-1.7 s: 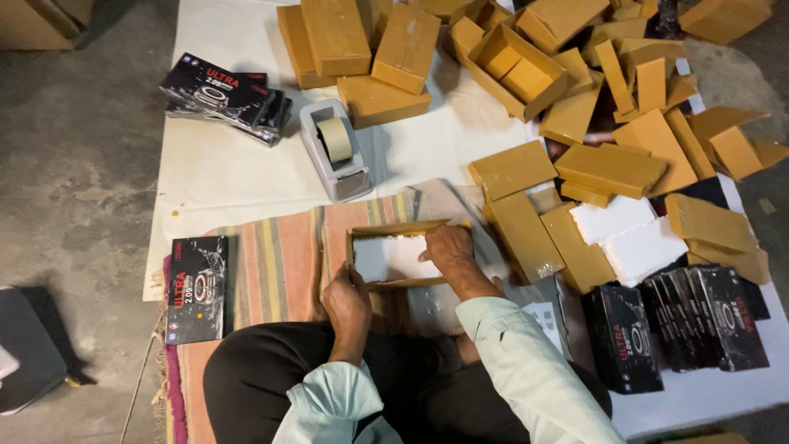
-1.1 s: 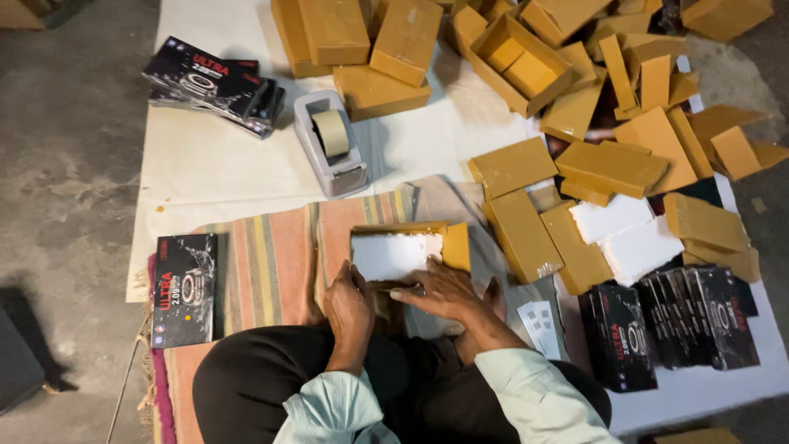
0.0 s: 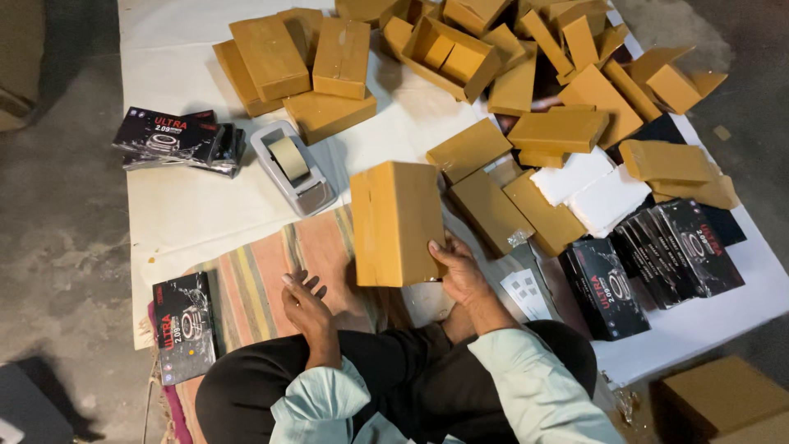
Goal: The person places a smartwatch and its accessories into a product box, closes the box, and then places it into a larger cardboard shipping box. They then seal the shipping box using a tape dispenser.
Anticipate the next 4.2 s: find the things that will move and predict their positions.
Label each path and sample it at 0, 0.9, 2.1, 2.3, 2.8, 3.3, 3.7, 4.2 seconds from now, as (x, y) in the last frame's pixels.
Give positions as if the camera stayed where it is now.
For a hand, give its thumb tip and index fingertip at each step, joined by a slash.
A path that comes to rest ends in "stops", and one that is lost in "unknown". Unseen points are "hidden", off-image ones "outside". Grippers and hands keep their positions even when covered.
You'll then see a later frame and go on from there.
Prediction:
open brown cardboard shipping box with foam lining: (398, 224) (358, 253) (355, 234) (355, 236) (357, 237) (345, 223) stops
black Ultra smartwatch box (lid): (610, 287) (610, 287) (610, 287) (610, 287) (582, 258) (603, 249) (497, 224) (398, 271)
white smartwatch box tray: hidden hidden hidden hidden hidden hidden (493, 227) (398, 279)
left hand: (286, 278)/(298, 269) (314, 281)/(309, 266) (384, 287)/(375, 259) (382, 286)/(383, 270) (381, 287)/(382, 276) (377, 293)/(373, 286) (378, 275)/(362, 254) (378, 253)/(385, 252)
right hand: (435, 248)/(426, 234) (390, 285)/(381, 264) (570, 344)/(578, 345) (575, 327)/(573, 324) (572, 305)/(608, 273) (587, 280)/(615, 256) (513, 246)/(490, 234) (421, 279)/(408, 276)

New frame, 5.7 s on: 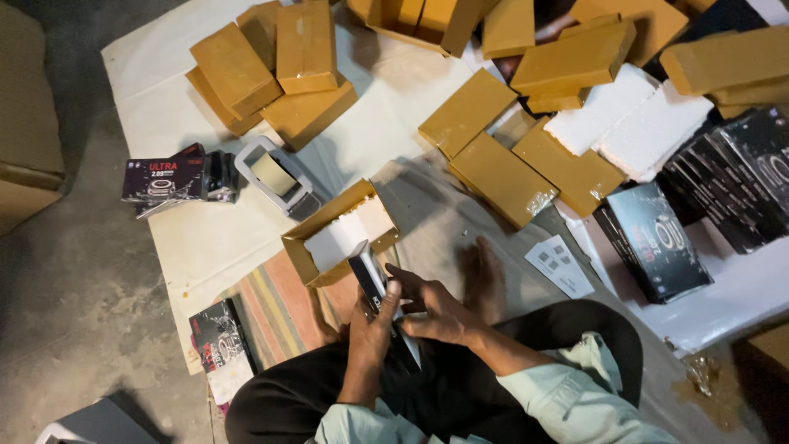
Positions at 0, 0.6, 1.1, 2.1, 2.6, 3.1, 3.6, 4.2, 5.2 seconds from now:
black Ultra smartwatch box (lid): (382, 302) (390, 303) (363, 304) (398, 328) (400, 323) (405, 322) (411, 323) stops
white smartwatch box tray: (392, 303) (400, 298) (404, 290) (436, 313) (434, 311) (434, 312) (444, 312) stops
smartwatch body: hidden hidden (413, 339) (413, 339) (415, 346) (420, 349) (428, 352) (450, 349) (467, 360)
left hand: (394, 284)/(389, 278) (390, 278)/(357, 262) (367, 283)/(370, 278) (380, 296)/(403, 293) (388, 293)/(414, 294) (392, 293)/(420, 290) (398, 294)/(418, 293) (399, 293)/(426, 292) (400, 295)/(426, 291)
right hand: (405, 323)/(390, 269) (412, 310)/(388, 271) (417, 292)/(388, 271) (462, 323)/(455, 301) (471, 344)/(449, 330) (466, 346)/(458, 339) (458, 355)/(447, 338) (464, 322)/(460, 334) (520, 310)/(456, 325)

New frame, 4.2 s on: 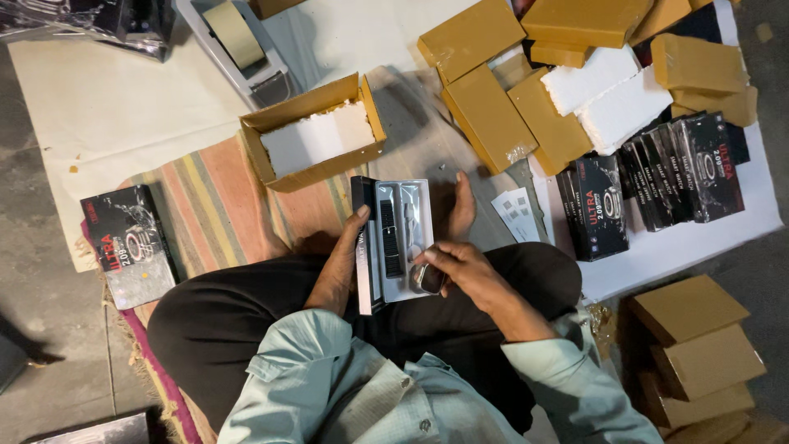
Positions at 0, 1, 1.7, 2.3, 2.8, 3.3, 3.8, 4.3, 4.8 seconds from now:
smartwatch body: (428, 277) (462, 289) (422, 278) (416, 285) stops
white charging cable: (413, 232) (413, 232) (413, 232) (413, 232) (413, 232) (413, 232) (419, 238) (441, 240) (458, 246)
right hand: (428, 252)/(418, 263) (505, 245)/(444, 254) (424, 249)/(424, 271) (439, 271)/(430, 264) (443, 292)/(439, 266) (449, 300)/(448, 268) (429, 245)/(435, 235) (458, 235)/(456, 224) (478, 236)/(465, 227)

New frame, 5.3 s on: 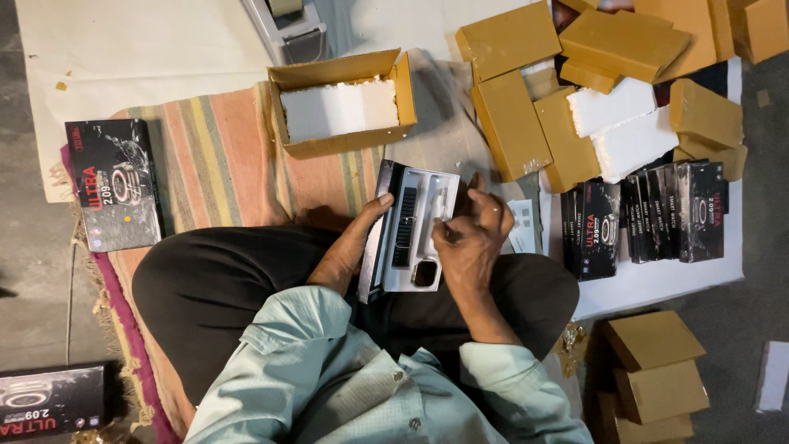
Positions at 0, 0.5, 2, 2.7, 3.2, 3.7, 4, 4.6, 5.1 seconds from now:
black Ultra smartwatch box (lid): (380, 231) (377, 228) (375, 227) (371, 223) (362, 206) (371, 205) (350, 211) (375, 224) (396, 212)
white smartwatch box tray: (420, 231) (420, 228) (417, 226) (403, 226) (410, 199) (392, 205) (397, 220) (409, 218) (411, 200)
left hand: (387, 197)/(406, 205) (386, 195)/(409, 202) (383, 194)/(406, 199) (376, 188)/(397, 198) (357, 160)/(373, 167) (383, 163)/(388, 163) (341, 169)/(363, 174) (375, 185)/(395, 192) (418, 177)/(378, 150)
right hand: (437, 226)/(447, 228) (426, 242)/(411, 233) (419, 245)/(401, 236) (429, 228)/(421, 227) (434, 204)/(434, 205) (418, 207)/(416, 205) (420, 228)/(419, 223) (426, 229)/(441, 208) (444, 200)/(458, 174)

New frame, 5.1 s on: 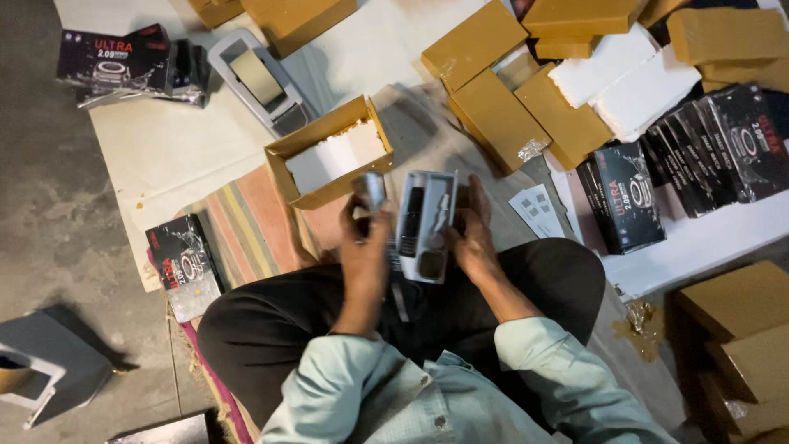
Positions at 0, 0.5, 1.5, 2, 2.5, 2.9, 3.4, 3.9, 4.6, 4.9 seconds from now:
black Ultra smartwatch box (lid): (383, 244) (364, 226) (358, 231) (395, 220) (391, 220) (387, 225) (387, 220) (390, 223) (398, 228) (401, 227)
white smartwatch box tray: (424, 227) (402, 232) (401, 226) (414, 223) (412, 224) (407, 228) (401, 219) (408, 222) (415, 227) hidden
left hand: (385, 210)/(361, 194) (363, 188)/(343, 177) (369, 199)/(331, 189) (427, 200)/(360, 179) (421, 194)/(352, 179) (413, 204)/(347, 178) (399, 198)/(348, 181) (429, 213)/(381, 154) (422, 228)/(384, 173) (427, 238)/(381, 174)
right hand: (455, 219)/(466, 190) (422, 234)/(425, 222) (420, 229)/(421, 219) (425, 224)/(421, 205) (413, 233)/(407, 207) (411, 234)/(403, 217) (412, 230)/(394, 214) (405, 241)/(407, 192) (438, 229)/(414, 194) (430, 241)/(412, 195)

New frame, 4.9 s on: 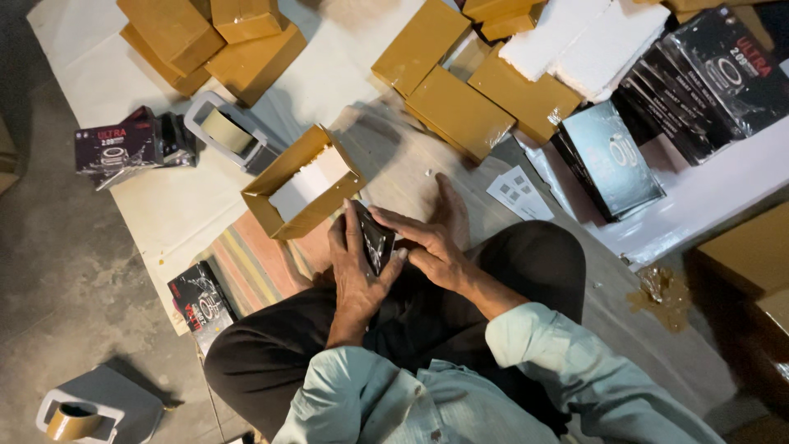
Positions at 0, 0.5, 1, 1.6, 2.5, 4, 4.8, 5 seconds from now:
open brown cardboard shipping box with foam lining: (302, 183) (302, 183) (302, 183) (302, 183) (291, 194) (301, 200) stops
black Ultra smartwatch box (lid): (372, 249) (392, 263) (366, 251) (352, 231) (308, 179) (295, 205) (297, 210) (301, 207)
left hand: (403, 255)/(343, 203) (378, 228)/(362, 202) (311, 227)/(323, 221) (315, 257)/(315, 261) (272, 212)/(273, 210) (309, 203)/(299, 190) (338, 230)/(330, 209) (329, 228)/(326, 206)
right hand: (406, 258)/(376, 217) (415, 229)/(402, 208) (395, 250)/(407, 235) (396, 231)/(399, 215) (338, 170)/(340, 149) (341, 175)/(337, 163) (341, 162)/(345, 142) (335, 172)/(341, 159)

